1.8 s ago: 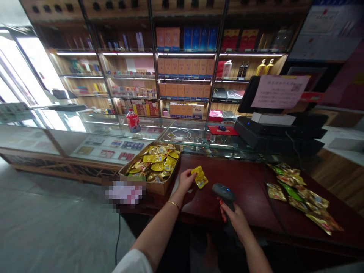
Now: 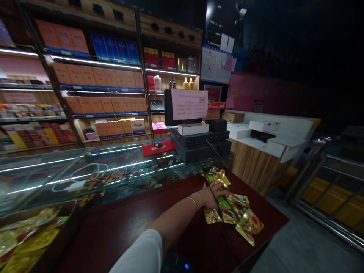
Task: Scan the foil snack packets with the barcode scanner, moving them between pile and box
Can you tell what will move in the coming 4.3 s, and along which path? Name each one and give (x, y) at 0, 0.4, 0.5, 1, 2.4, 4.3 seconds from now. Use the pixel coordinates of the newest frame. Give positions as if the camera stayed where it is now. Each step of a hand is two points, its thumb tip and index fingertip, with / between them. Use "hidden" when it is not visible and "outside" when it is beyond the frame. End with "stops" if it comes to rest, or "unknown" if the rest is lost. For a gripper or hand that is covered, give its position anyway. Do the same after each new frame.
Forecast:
gold foil snack packet: hidden hidden hidden (173, 260) outside (112, 264)
bunch of gold and green snack packets: (222, 203) (205, 213) (198, 215) (186, 224) stops
left hand: (226, 212)/(229, 193) (204, 218)/(206, 201) (197, 223)/(199, 204) (168, 268)/(170, 232) outside outside/(110, 263)

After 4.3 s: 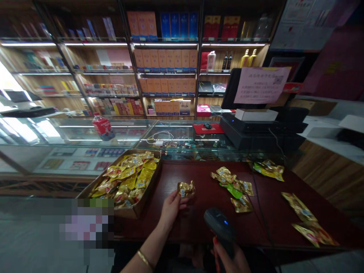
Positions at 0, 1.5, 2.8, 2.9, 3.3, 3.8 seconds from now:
black barcode scanner: hidden (198, 227) hidden hidden (211, 232) (207, 226)
gold foil snack packet: (219, 177) (219, 177) (207, 185) (197, 194) (187, 208) (176, 202)

